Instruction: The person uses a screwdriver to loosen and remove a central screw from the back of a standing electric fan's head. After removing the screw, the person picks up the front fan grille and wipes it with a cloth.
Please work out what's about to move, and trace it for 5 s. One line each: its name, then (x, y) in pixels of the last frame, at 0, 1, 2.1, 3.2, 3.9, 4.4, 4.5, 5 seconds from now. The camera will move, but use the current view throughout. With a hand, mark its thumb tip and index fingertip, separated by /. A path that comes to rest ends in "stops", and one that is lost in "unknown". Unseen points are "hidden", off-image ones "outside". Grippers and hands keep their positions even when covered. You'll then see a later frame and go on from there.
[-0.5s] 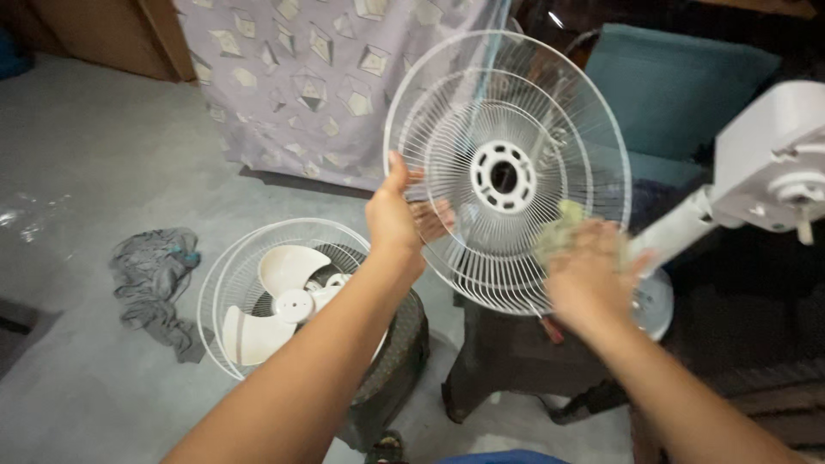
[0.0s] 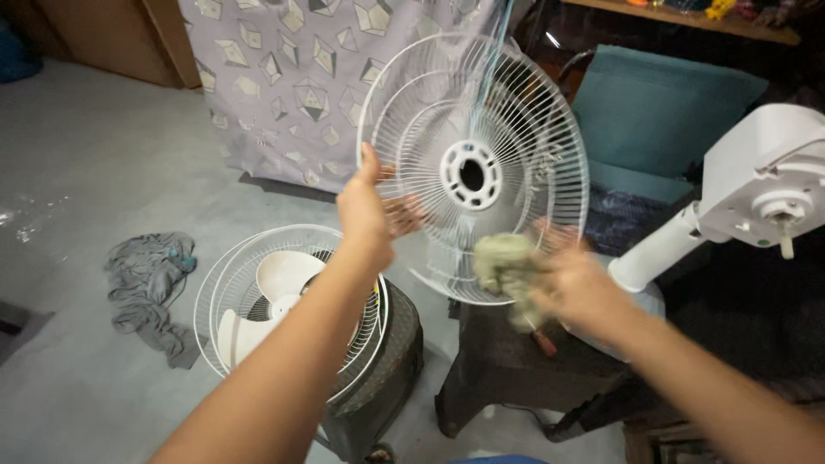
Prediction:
white wire fan grille with slotted center ring: (472, 171) (517, 241) (507, 218) (476, 247) (489, 205) (500, 255) (498, 263) (508, 260)
pale green cloth: (511, 271) (551, 165) (582, 284) (476, 119) (545, 165) (520, 193) (534, 137) (546, 196)
left hand: (362, 144)/(394, 169) (419, 173)/(439, 201) (380, 150)/(399, 169) (432, 122)/(460, 143) (441, 92)/(458, 139) (449, 125)/(463, 168) (452, 128)/(462, 170) (472, 127)/(480, 174)
right hand: (528, 296)/(530, 277) (516, 152)/(516, 158) (640, 244)/(613, 242) (460, 166)/(445, 120) (510, 170)/(519, 109) (492, 101)/(468, 81) (525, 156)/(509, 119) (561, 113)/(541, 101)

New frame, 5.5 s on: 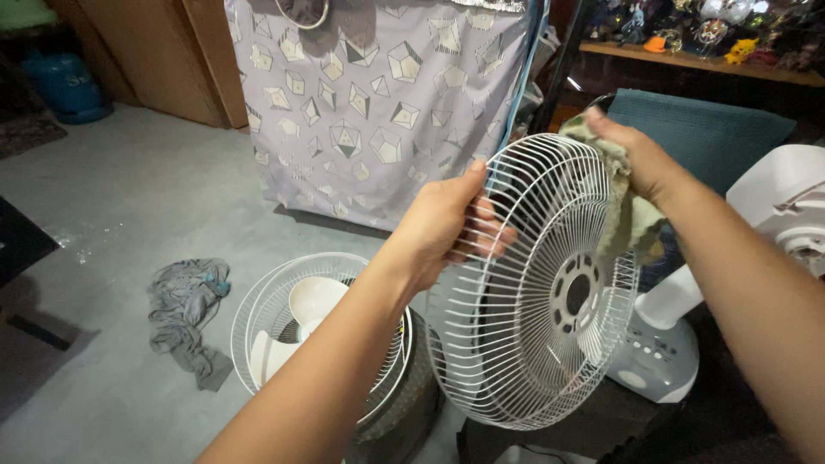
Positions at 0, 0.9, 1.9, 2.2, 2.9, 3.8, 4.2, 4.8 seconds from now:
white wire fan grille with slotted center ring: (539, 281) (521, 260) (540, 272) (544, 258) (532, 242) (553, 206) (522, 251) (519, 263)
pale green cloth: (621, 193) (583, 181) (613, 183) (581, 176) (558, 138) (611, 106) (598, 155) (619, 185)
left hand: (476, 164)/(482, 211) (509, 230)/(519, 202) (500, 250)/(511, 230) (531, 245)/(535, 223) (511, 228)/(535, 190) (526, 232)/(555, 171) (510, 257)/(516, 227) (471, 140)/(463, 196)
right hand: (593, 111)/(568, 143) (580, 151)/(593, 121) (582, 113)/(565, 149) (526, 126)/(543, 145) (546, 144)/(563, 110) (623, 77)/(625, 61) (557, 93)/(553, 136) (602, 118)/(577, 133)

